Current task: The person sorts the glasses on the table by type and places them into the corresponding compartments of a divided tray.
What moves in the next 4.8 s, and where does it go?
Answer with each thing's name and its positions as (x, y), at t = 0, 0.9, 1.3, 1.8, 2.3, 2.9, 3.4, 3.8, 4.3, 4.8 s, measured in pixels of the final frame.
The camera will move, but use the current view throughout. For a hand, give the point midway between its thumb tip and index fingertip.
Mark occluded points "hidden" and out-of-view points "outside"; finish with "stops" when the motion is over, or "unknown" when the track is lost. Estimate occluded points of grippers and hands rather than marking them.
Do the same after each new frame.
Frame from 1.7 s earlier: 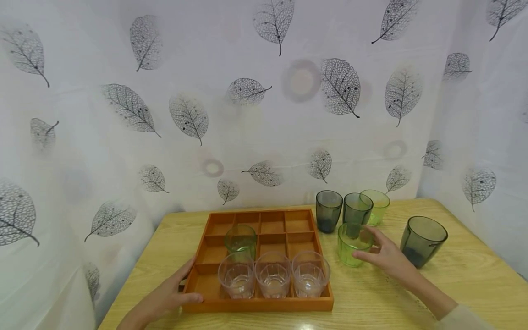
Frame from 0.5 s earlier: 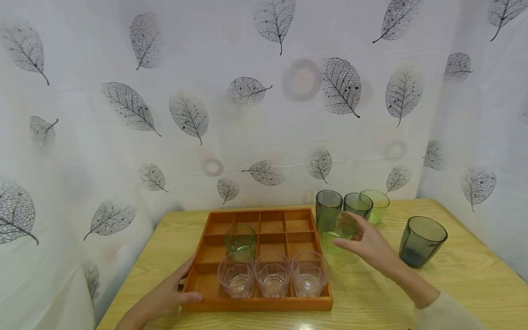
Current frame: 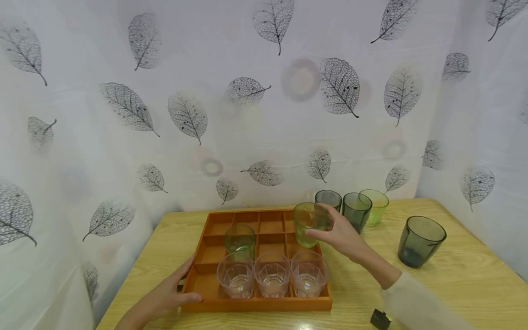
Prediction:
light green glass: (310, 225) (272, 231) (271, 235) stops
right hand: (312, 218) (273, 226) (272, 231) (273, 234) (287, 228) (322, 229) (355, 228) (373, 224) (381, 215) (386, 206)

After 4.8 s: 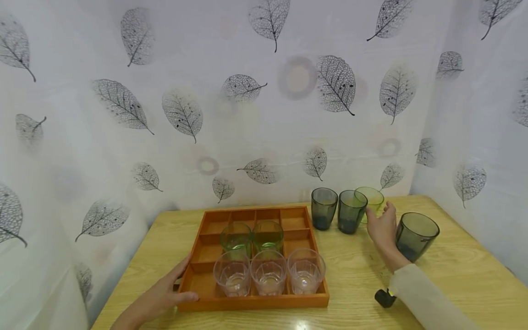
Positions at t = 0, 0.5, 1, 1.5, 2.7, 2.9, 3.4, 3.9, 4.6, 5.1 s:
light green glass: (370, 204) (369, 202) (368, 202) (376, 209) (361, 236) (353, 236) (332, 232) (313, 229) (300, 233) (299, 236)
right hand: (381, 204) (379, 199) (370, 196) (380, 206) (364, 230) (355, 230) (335, 226) (315, 222) (302, 228) (307, 226)

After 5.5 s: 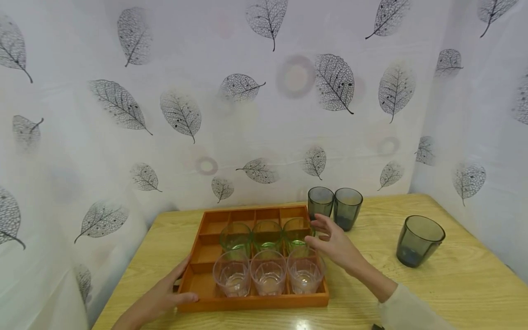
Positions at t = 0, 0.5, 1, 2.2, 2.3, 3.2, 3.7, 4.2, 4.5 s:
dark gray glass: (419, 241) (419, 241) (419, 241) (419, 241) (419, 241) (418, 241) (420, 241) (418, 239) (409, 233)
right hand: (311, 226) (322, 228) (343, 227) (419, 210) (424, 209) (425, 226) (423, 230) (420, 227) (408, 220)

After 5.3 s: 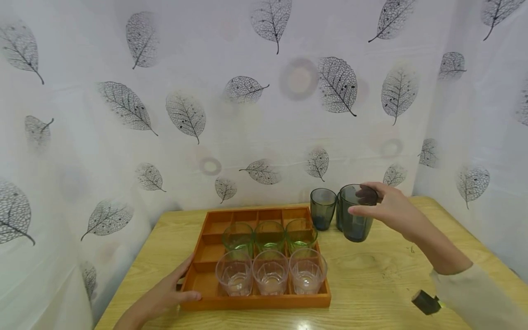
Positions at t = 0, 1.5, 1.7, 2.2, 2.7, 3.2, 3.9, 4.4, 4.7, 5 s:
dark gray glass: (358, 213) (255, 195) (247, 198) (243, 211) stops
right hand: (355, 197) (253, 182) (245, 188) (242, 203) (252, 195) (281, 193) (312, 191) (331, 186) stops

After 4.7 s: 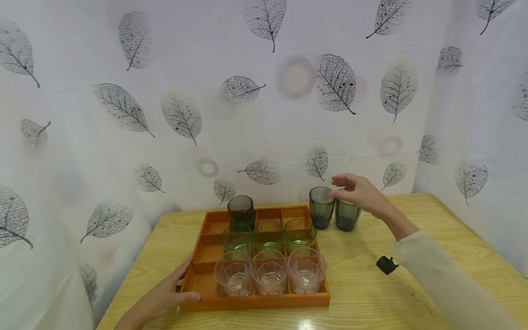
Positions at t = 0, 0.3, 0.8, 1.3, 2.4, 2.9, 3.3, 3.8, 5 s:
dark gray glass: (321, 207) (321, 207) (322, 209) (323, 210) (312, 196) (294, 196) (278, 199) (268, 203) (269, 213)
right hand: (332, 187) (329, 188) (322, 196) (322, 199) (312, 184) (293, 183) (277, 186) (266, 190) (278, 192)

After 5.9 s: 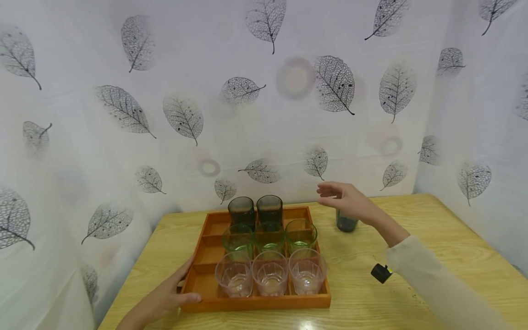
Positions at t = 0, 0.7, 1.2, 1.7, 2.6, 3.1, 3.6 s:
right hand: (318, 193) (355, 191) (374, 193) (372, 201) (357, 202) (351, 200) (351, 200)

